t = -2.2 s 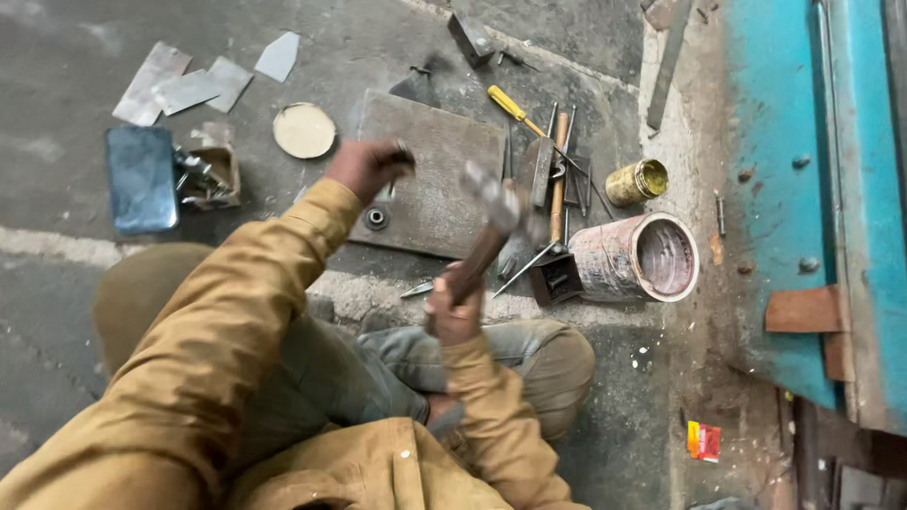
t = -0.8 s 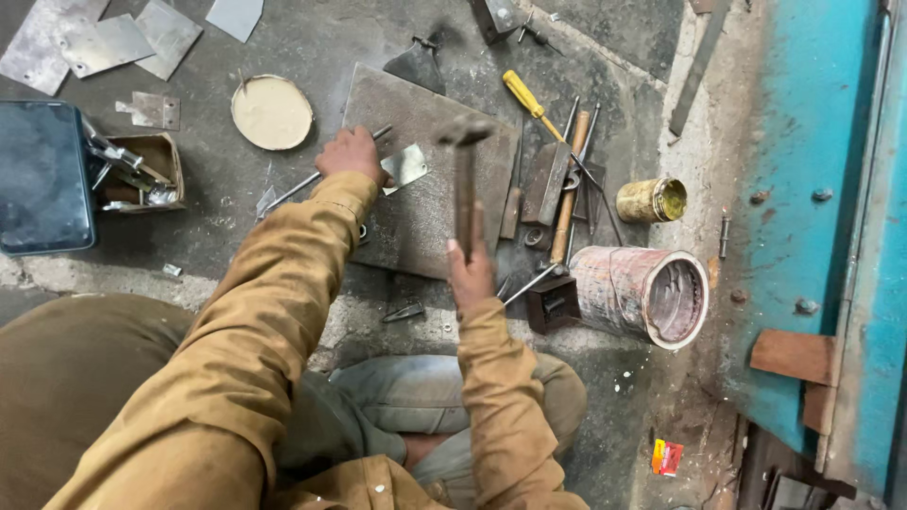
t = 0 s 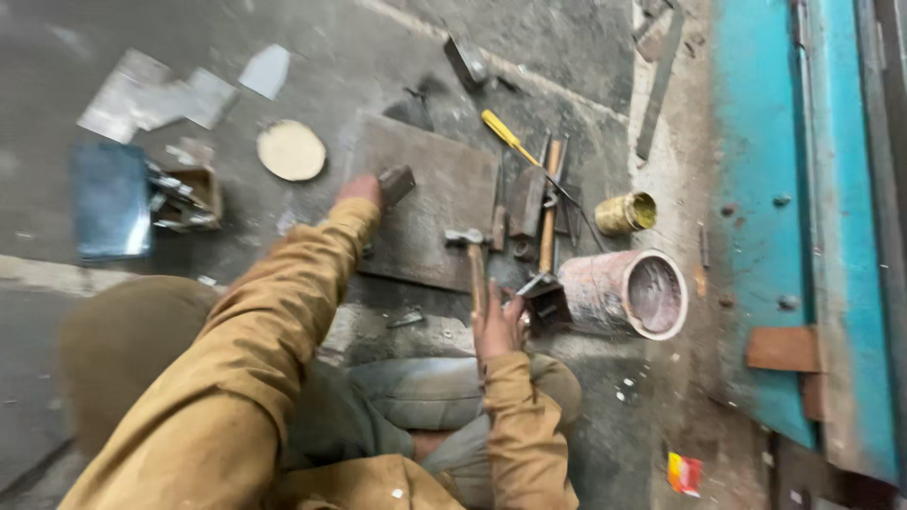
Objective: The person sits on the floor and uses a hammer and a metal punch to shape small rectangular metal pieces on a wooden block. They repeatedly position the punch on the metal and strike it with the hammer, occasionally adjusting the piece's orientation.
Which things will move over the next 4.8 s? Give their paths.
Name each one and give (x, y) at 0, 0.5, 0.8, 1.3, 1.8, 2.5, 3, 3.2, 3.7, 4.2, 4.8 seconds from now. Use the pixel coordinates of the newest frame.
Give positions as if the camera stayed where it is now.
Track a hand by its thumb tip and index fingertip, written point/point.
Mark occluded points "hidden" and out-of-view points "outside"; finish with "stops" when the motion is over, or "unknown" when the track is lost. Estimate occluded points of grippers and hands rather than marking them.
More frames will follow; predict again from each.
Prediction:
ball-peen hammer with wooden handle: (478, 280) (477, 305) (477, 305) (477, 305) (477, 305) (477, 305) (477, 305) (477, 305) (477, 305) (477, 301) (578, 311)
long thin metal punch: (283, 156) (227, 106) (297, 146) (339, 198) (347, 202) (352, 205) (356, 203) (357, 204) (360, 205) (384, 203) (389, 208)
small rectangular metal plate with holes: (394, 186) (284, 152) (327, 191) (353, 232) (351, 232) (352, 232) (351, 232) (351, 233) (352, 235) (364, 245) hidden
left hand: (386, 191)/(381, 176) (282, 110)/(267, 103) (332, 157)/(316, 151) (362, 207)/(352, 195) (351, 171)/(340, 159) (363, 179)/(357, 174) (369, 177)/(360, 174) (368, 178)/(360, 175) (374, 184)/(367, 177) (397, 216)/(388, 204) (403, 222)/(398, 212)
right hand: (466, 308)/(483, 274) (346, 251)/(364, 204) (347, 253)/(361, 215) (361, 243)/(372, 241) (358, 245)/(367, 244) (359, 247)/(368, 247) (359, 246)/(368, 247) (359, 246)/(368, 248) (358, 245)/(365, 246) (468, 292)/(484, 282) (497, 341)/(534, 289)

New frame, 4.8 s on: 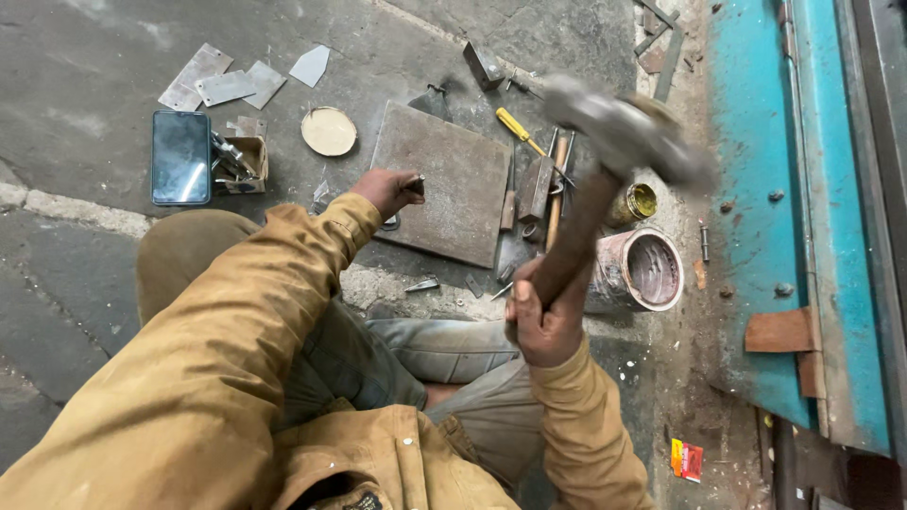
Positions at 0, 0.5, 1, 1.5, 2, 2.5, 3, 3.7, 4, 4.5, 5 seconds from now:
ball-peen hammer with wooden handle: (578, 234) (544, 242) (460, 235) (479, 304) (464, 308) (637, 239) (500, 201) (492, 263) (485, 259) (474, 260) (473, 261)
long thin metal punch: (411, 186) (403, 184) (398, 184) (456, 104) (456, 98) (380, 140) (374, 142) (387, 233) (408, 246) stops
small rectangular metal plate with holes: hidden hidden hidden (423, 171) (419, 187) (418, 192) (420, 190) (420, 181) stops
short thick metal punch: (422, 286) (422, 286) (422, 286) (422, 286) (422, 286) (422, 286) (422, 286) (422, 286) (414, 235) (399, 146) (398, 155)
left hand: (424, 198)/(419, 190) (423, 200)/(418, 190) (421, 206)/(418, 195) (447, 123)/(442, 116) (426, 153)/(418, 141) (411, 200)/(383, 167) (412, 203)/(387, 166) (404, 257)/(404, 252) (417, 290)/(414, 286) (401, 164)/(399, 154) (400, 171)/(399, 162)
right hand: (508, 285)/(541, 237) (486, 279)/(504, 222) (493, 278)/(501, 258) (461, 334)/(489, 301) (448, 341)/(472, 307) (528, 258)/(524, 255) (474, 238)/(506, 205) (473, 281)/(500, 256) (465, 278)/(492, 253) (461, 283)/(485, 256) (461, 287)/(486, 258)

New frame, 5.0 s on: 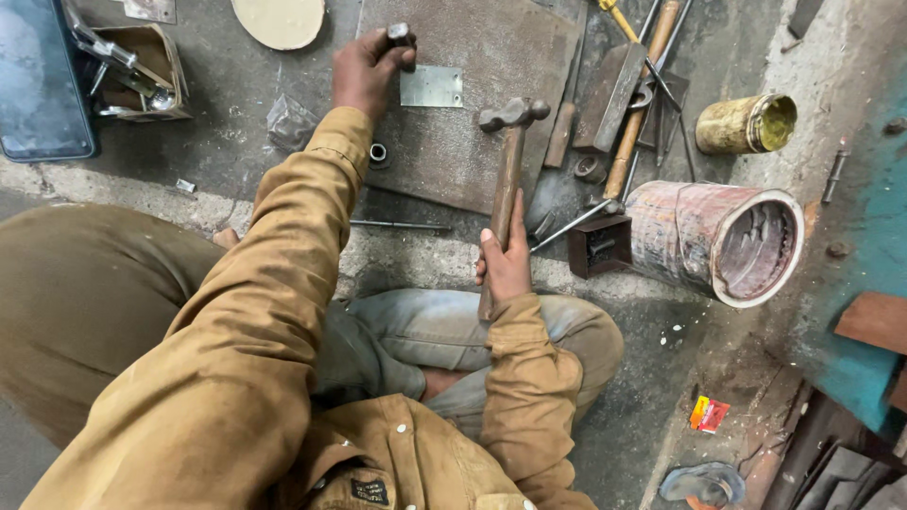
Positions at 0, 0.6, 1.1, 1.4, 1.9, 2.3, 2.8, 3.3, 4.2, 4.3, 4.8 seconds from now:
ball-peen hammer with wooden handle: (503, 205) (514, 151) (492, 163) (511, 231) (494, 211) (462, 158) (565, 178) (581, 178) (492, 134) (504, 134) (516, 129)
small rectangular metal plate with holes: (431, 86) (431, 86) (431, 86) (431, 86) (431, 86) (431, 86) (431, 86) (437, 83) (447, 77) stops
short thick metal punch: (397, 40) (411, 45) (408, 58) (401, 65) (408, 71) (404, 88) (416, 169) (426, 237) stops
left hand: (409, 52)/(409, 37) (422, 56)/(413, 43) (420, 65)/(411, 53) (409, 74)/(408, 64) (421, 81)/(409, 71) (423, 88)/(414, 77) (439, 210)/(436, 200) (455, 75)/(462, 63) (437, 113)/(439, 106) (437, 116)/(439, 105) (450, 118)/(444, 100)
right hand: (485, 233)/(522, 192) (493, 224)/(543, 167) (477, 218)/(513, 165) (487, 269)/(526, 227) (476, 260)/(517, 209) (456, 210)/(490, 156) (507, 172)/(521, 168) (516, 171)/(532, 166) (481, 174)/(519, 131) (486, 173)/(524, 129) (495, 163)/(532, 121)

